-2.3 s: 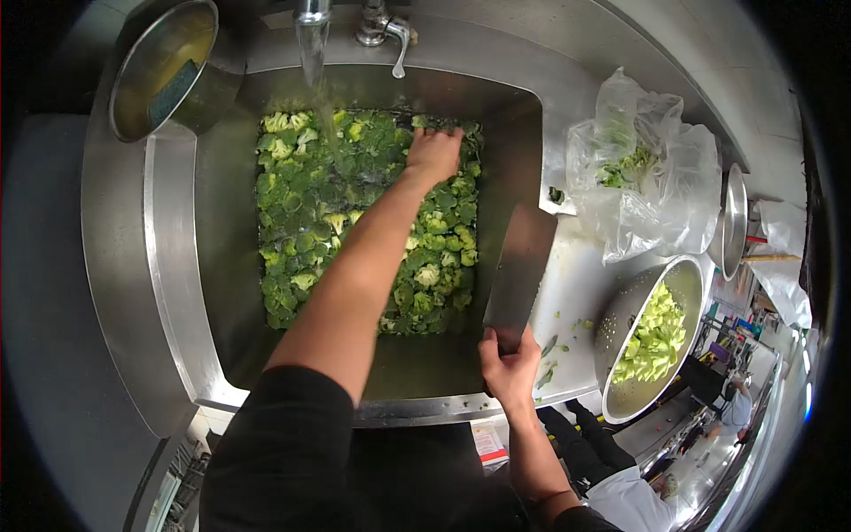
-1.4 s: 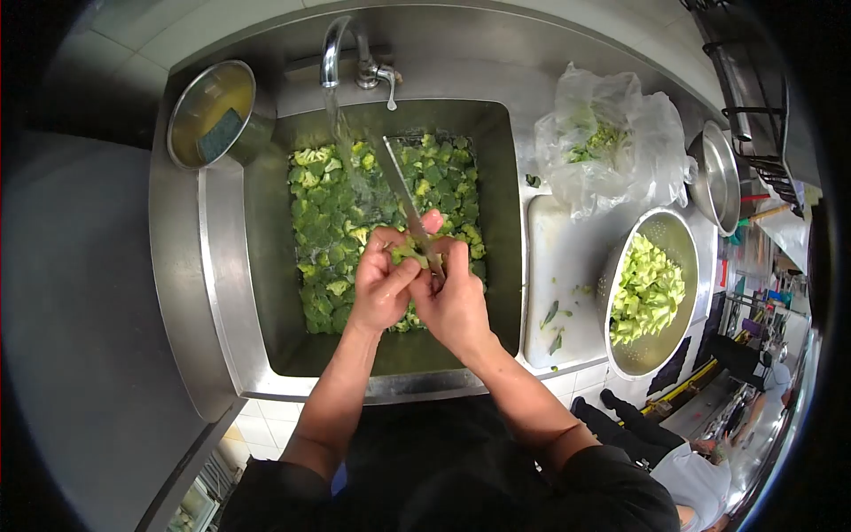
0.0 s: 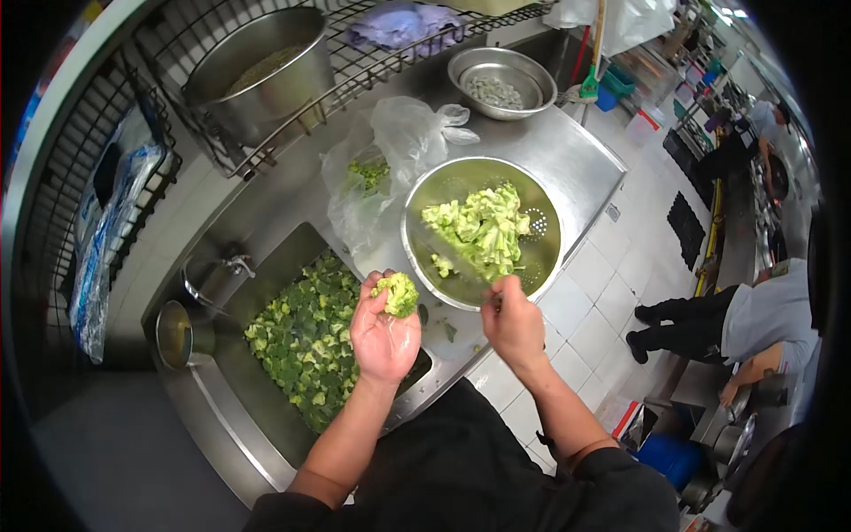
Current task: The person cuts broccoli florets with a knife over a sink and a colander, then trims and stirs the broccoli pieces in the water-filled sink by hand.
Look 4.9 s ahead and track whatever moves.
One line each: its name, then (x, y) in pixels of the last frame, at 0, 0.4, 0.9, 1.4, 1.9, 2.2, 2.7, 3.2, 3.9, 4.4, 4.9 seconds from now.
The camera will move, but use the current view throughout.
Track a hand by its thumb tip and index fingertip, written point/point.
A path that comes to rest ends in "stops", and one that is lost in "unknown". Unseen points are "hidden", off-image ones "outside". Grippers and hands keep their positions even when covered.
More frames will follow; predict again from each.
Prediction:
steel cleaver: (461, 262) (429, 268) (369, 330) (392, 330) (361, 313) (349, 313) (359, 317) (337, 317) (302, 316) (298, 337) (299, 315)
broccoli floret: (396, 294) (252, 326) hidden hidden hidden hidden hidden hidden hidden hidden hidden
broccoli floret: hidden hidden hidden hidden (329, 322) (291, 334) hidden hidden hidden hidden hidden
left hand: (378, 293)/(374, 274) (246, 321)/(250, 316) (303, 296)/(304, 290) (356, 284)/(345, 269) (318, 303)/(335, 308) (280, 323)/(291, 320) (336, 335)/(339, 326) (307, 346)/(308, 340) (305, 344)/(293, 330) (311, 349)/(300, 335) (295, 344)/(300, 337)
right hand: (483, 298)/(494, 290) (440, 323)/(442, 312) (387, 363)/(393, 359) (400, 363)/(406, 360) (375, 347)/(381, 343) (366, 347)/(371, 343) (375, 352)/(380, 347) (354, 352)/(355, 341) (326, 351)/(316, 333) (316, 357)/(303, 337) (315, 348)/(314, 338)

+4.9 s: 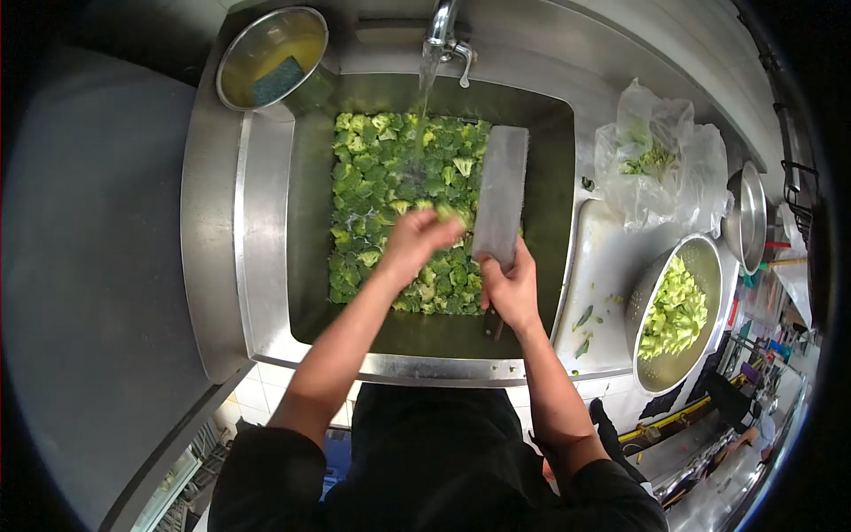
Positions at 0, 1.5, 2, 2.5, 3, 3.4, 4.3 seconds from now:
steel cleaver: (500, 199) (474, 229) (480, 226) (549, 239) (540, 265) (524, 244) (474, 189)
broccoli floret: hidden (474, 261) (454, 273) hidden hidden hidden hidden
broccoli floret: hidden hidden hidden hidden hidden (468, 192) (443, 234)
left hand: (450, 215)/(455, 208) (471, 278)/(468, 231) (448, 275)/(454, 246) (411, 133)/(416, 135) (479, 200)/(460, 171) (476, 213)/(461, 177) (441, 231)/(421, 210)
right hand: (485, 255)/(489, 239) (486, 290)/(495, 259) (470, 281)/(486, 261) (520, 282)/(522, 281) (518, 310)/(520, 307) (515, 294)/(518, 291) (467, 247)/(480, 233)

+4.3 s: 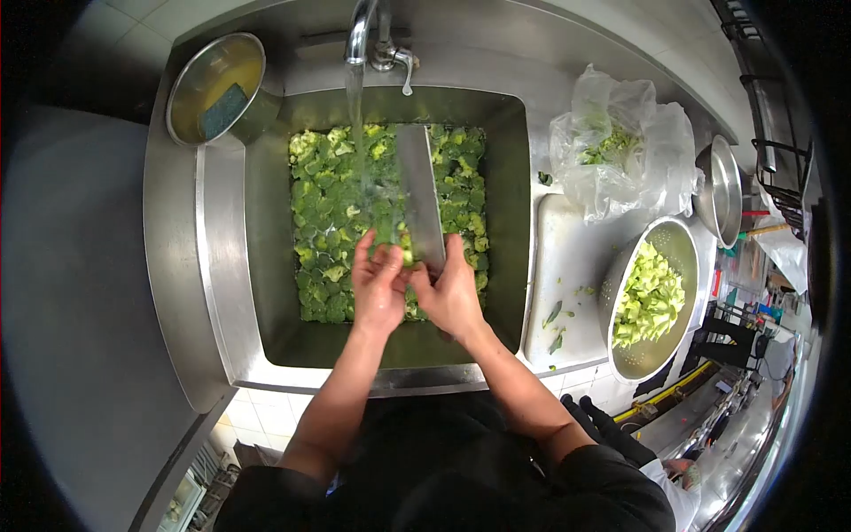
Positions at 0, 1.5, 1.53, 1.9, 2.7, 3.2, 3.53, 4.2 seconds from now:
steel cleaver: (422, 199) (424, 214) (420, 212) (391, 186) (480, 243) (485, 236) (426, 195) (480, 204)
broccoli floret: hidden (433, 241) (429, 242) (380, 242) hidden hidden hidden hidden
broccoli floret: hidden hidden hidden hidden hidden (430, 160) (434, 221) (321, 161)
left hand: (393, 246)/(373, 226) (437, 254)/(428, 213) (434, 256)/(427, 217) (370, 232)/(381, 217) (403, 151)/(415, 132) (429, 147)/(435, 146) (437, 228)/(443, 199) (322, 154)/(338, 156)
right hand: (420, 260)/(433, 243) (443, 264)/(449, 236) (439, 263)/(447, 238) (392, 243)/(409, 218) (469, 292)/(470, 287) (472, 283)/(474, 278) (449, 253)/(455, 224) (458, 264)/(472, 250)

